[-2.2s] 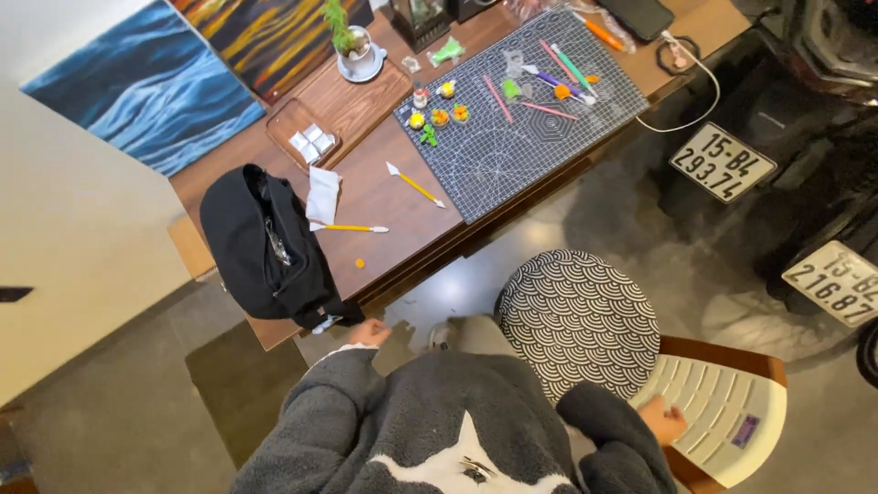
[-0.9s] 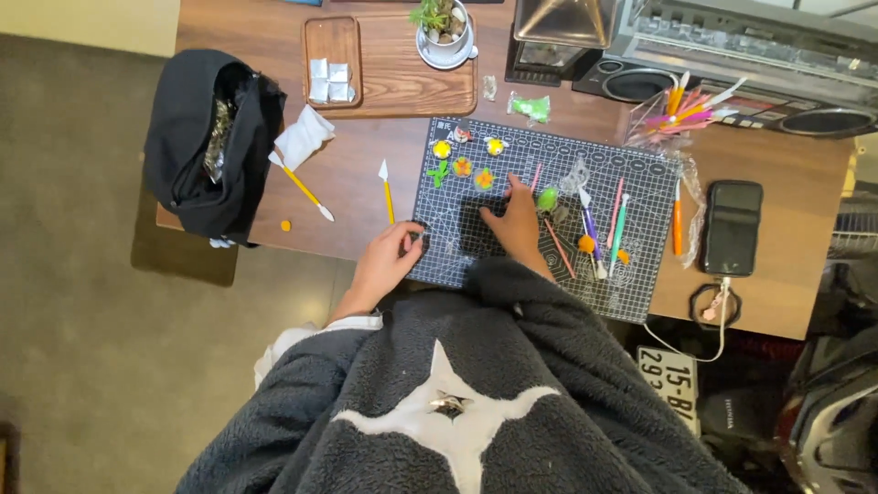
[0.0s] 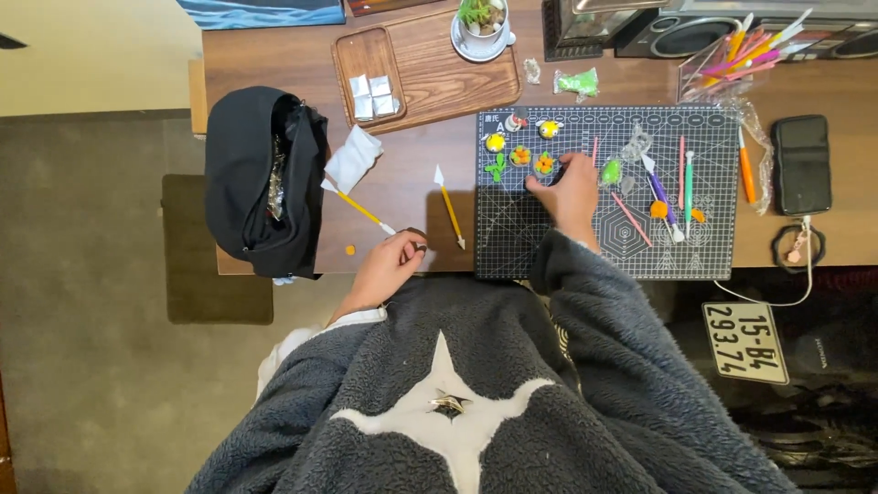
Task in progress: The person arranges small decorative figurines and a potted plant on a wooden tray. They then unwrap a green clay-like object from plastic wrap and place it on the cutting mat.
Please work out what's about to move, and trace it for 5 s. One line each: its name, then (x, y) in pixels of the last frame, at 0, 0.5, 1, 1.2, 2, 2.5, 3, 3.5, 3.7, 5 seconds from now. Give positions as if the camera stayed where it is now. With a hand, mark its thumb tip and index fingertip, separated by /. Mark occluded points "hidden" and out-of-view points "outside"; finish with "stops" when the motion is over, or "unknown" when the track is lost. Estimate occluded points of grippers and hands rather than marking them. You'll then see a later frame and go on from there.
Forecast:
squarish gray clay planter with orange carrots: (545, 163) (544, 165) (555, 118) (510, 82) (496, 86) stops
small snowman figurine: (514, 123) (514, 123) (514, 123) (514, 123) (514, 123) (514, 123) (514, 123) (514, 123) (515, 122) (466, 69)
left hand: (421, 257)/(423, 244) (444, 244)/(446, 233) (441, 244)/(442, 233) (433, 247)/(433, 238) (426, 249)/(425, 240) (422, 246)/(422, 236) (425, 249)/(426, 239) (444, 239)/(445, 229) (436, 240)/(437, 230) (407, 245)/(408, 239)
right hand: (526, 182)/(560, 161) (536, 181)/(558, 176) (550, 137)/(569, 120) (513, 100)/(524, 76) (509, 97)/(512, 67) (511, 95)/(515, 70) (514, 100)/(516, 73) (522, 122)/(526, 99) (519, 121)/(527, 105) (472, 62)/(472, 56)

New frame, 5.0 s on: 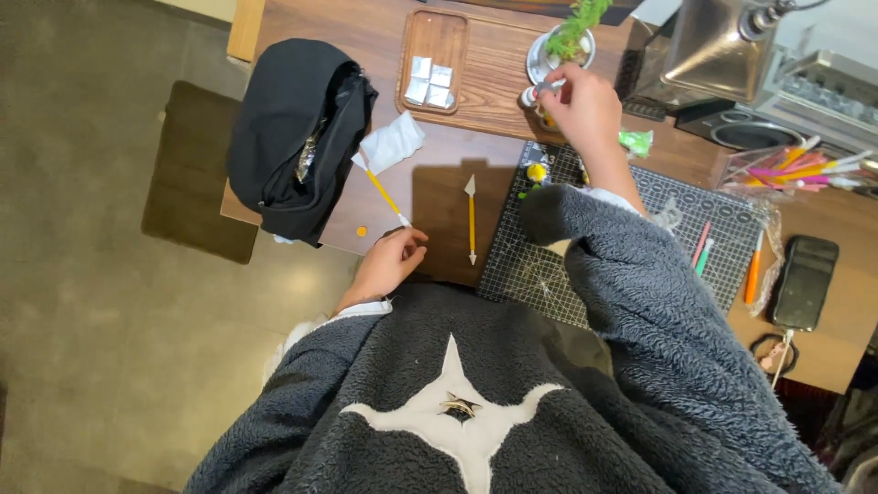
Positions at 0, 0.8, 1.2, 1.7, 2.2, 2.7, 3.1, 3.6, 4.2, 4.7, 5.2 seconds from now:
round gray clay planter with orange carrots: (557, 194) (557, 194) (557, 194) (557, 194) (571, 190) (531, 122) stops
left hand: (423, 251)/(425, 244) (428, 245)/(431, 238) (510, 217)/(513, 208) (510, 215)/(510, 202) (464, 232)/(466, 221) (402, 240)/(406, 232) (381, 244)/(386, 238) (457, 228)/(463, 221) (510, 163)/(514, 150) (485, 127)/(489, 122) (474, 131)/(481, 121)
right hand: (545, 93)/(547, 87) (576, 102)/(573, 98) (586, 214)/(590, 201) (549, 211)/(573, 184) (555, 201)/(576, 185) (516, 132)/(542, 128) (515, 121)/(549, 119) (595, 196)/(608, 179) (581, 189)/(609, 158) (588, 184)/(602, 165) (554, 145)/(570, 117)

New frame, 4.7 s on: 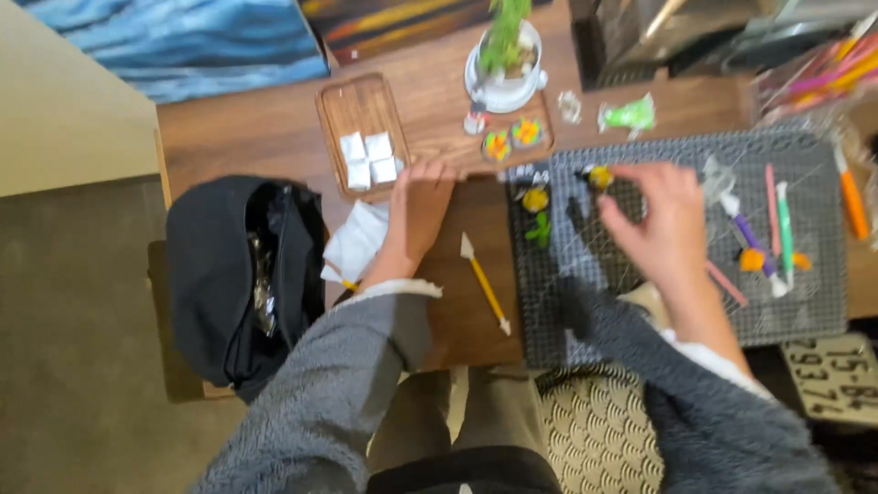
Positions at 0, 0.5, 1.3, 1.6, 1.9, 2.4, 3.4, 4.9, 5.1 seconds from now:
squarish gray clay planter with orange carrots: (527, 133) (527, 133) (520, 142) (524, 138) (482, 160) (469, 159) (375, 120) stops
round gray clay planter with orange carrots: (497, 145) (497, 145) (489, 147) (462, 157) (433, 156) (431, 156) (336, 95) (341, 119) (341, 119)
left hand: (450, 180)/(452, 172) (440, 189)/(442, 175) (499, 173)/(476, 147) (471, 177)/(450, 153) (441, 174)/(422, 158) (438, 175)/(417, 158) (341, 113)/(326, 97) (504, 226)/(512, 209) (502, 225)/(510, 209)
right hand: (603, 201)/(610, 171) (538, 170)/(543, 130) (529, 165)/(527, 127) (527, 162)/(527, 130) (491, 179)/(488, 151) (476, 175)/(477, 152) (378, 135)/(384, 113) (630, 179)/(629, 162) (601, 197)/(623, 154)

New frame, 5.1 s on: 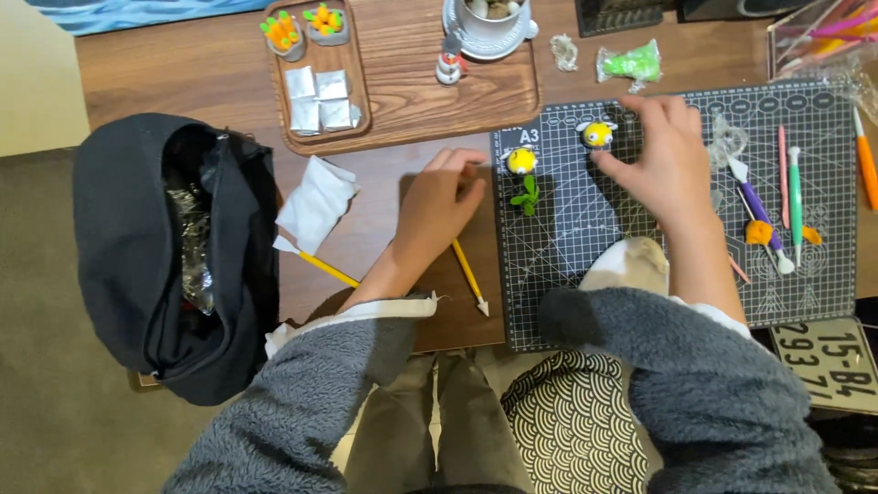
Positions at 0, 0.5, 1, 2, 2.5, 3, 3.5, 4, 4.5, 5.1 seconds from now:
yellow clay bee figurine: (597, 134) (578, 102) (511, 72) stops
yellow clay bee figurine: (520, 161) (520, 161) (520, 161) (520, 161) (520, 159) (488, 99) (477, 88) stops
left hand: (481, 182)/(491, 163) (463, 189)/(474, 177) (458, 188)/(469, 182) (462, 188)/(473, 184) (461, 188)/(471, 184) (460, 188)/(470, 184) (459, 189)/(469, 185) (463, 188)/(473, 184) (469, 192)/(480, 186) (509, 219)/(508, 189)
right hand: (596, 151)/(622, 100) (562, 121)/(577, 86) (509, 92)/(513, 52) (527, 177)/(527, 131) (520, 180)/(519, 140) (491, 116)/(493, 79) (482, 104)/(480, 65) (561, 132)/(563, 94) (556, 213)/(563, 190) (560, 222)/(562, 193)

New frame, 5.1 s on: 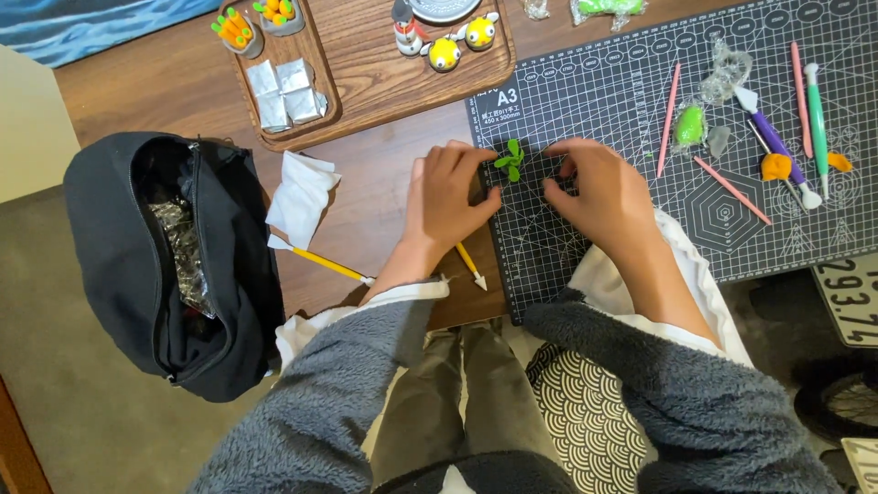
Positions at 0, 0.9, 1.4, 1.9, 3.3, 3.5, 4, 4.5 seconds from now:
green clay sprout figurine: (509, 161) (449, 126) outside outside outside outside outside outside
left hand: (493, 189)/(488, 158) (451, 154)/(442, 125) outside outside outside outside outside outside
right hand: (547, 185)/(547, 154) (563, 162)/(558, 151) stops

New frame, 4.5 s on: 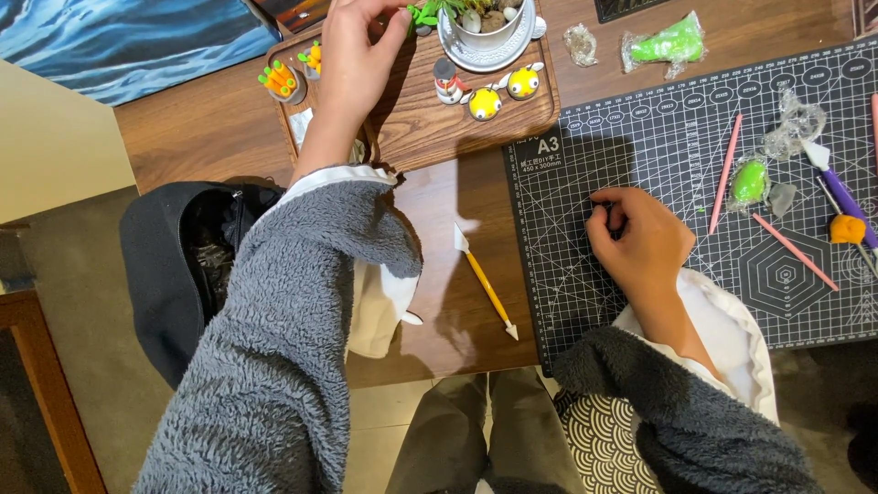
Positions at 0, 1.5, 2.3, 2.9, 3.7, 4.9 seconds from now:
green clay lump in plastic wrap: (749, 181) (749, 181) (749, 181) (749, 181) (749, 181) (722, 193)
left hand: (403, 11)/(412, 2) (412, 11)/(416, 5) (346, 14)/(344, 16) outside outside (742, 330)/(739, 305)
right hand: (607, 206)/(594, 198) (603, 206)/(594, 199) (603, 201)/(594, 196) outside (518, 485)/(519, 467) (735, 210)/(768, 175)

